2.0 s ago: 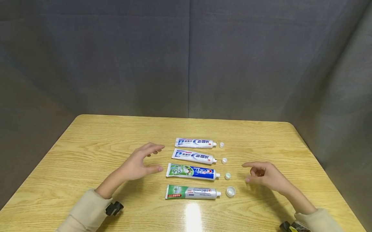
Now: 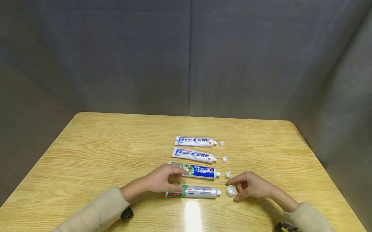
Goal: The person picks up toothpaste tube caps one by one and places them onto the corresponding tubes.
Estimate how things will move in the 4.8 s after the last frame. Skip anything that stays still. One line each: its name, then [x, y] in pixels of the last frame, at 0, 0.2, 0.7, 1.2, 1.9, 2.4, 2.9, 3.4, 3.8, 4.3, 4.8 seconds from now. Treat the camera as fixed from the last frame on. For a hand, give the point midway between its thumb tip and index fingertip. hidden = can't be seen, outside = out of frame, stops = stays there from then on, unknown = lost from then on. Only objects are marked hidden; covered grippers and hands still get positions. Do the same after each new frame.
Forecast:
green and silver toothpaste tube: [193, 191] [193, 191] [193, 191] [193, 191] [193, 192] [194, 191] [194, 190] [195, 185] [196, 180] [197, 176] [198, 176]
large white cap: [231, 190] [231, 190] [231, 190] [231, 191] [233, 191] [234, 189] [235, 188] [235, 185] [234, 182] [232, 177] [232, 174]
left hand: [187, 178] [189, 181] [188, 188] [187, 188] [185, 189] [186, 189] [188, 186] [188, 182] [189, 178] [189, 176] [191, 176]
right hand: [229, 187] [229, 188] [228, 188] [228, 188] [229, 188] [230, 188] [231, 186] [231, 184] [230, 181] [229, 176] [228, 173]

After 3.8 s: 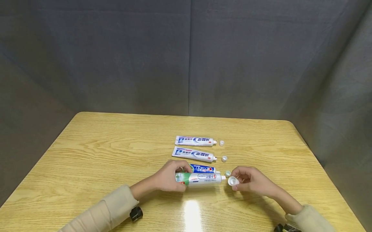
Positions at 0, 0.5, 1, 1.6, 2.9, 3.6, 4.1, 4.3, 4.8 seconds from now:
green and silver toothpaste tube: [196, 179] [197, 175] [198, 175] [200, 177] stops
large white cap: [233, 181] [232, 176] stops
right hand: [230, 180] [229, 175] [227, 172] [226, 174] [227, 172] stops

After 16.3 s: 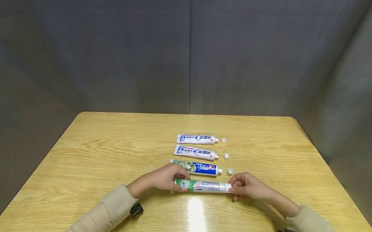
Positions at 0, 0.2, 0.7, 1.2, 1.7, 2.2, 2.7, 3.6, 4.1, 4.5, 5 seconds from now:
left hand: [188, 182] [187, 184] [186, 184] [186, 179] [189, 166] [191, 164] stops
right hand: [227, 185] [227, 187] [226, 187] [228, 180] [231, 171] stops

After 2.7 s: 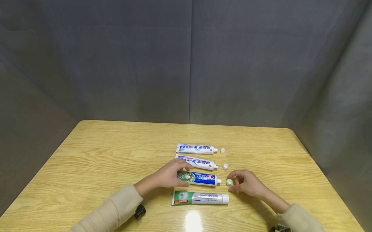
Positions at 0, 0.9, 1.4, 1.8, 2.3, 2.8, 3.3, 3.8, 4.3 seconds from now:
blue and green Crest toothpaste tube: [195, 179] [195, 178] [196, 178] [196, 178] [196, 178] [197, 174] [198, 170] stops
small white cap: [230, 182] [230, 182] [230, 182] [230, 183] [232, 183] [235, 179] [235, 173] [234, 169] [231, 168]
right hand: [226, 180] [226, 181] [226, 181] [226, 182] [228, 182] [231, 176] [233, 171] [232, 168] [229, 167]

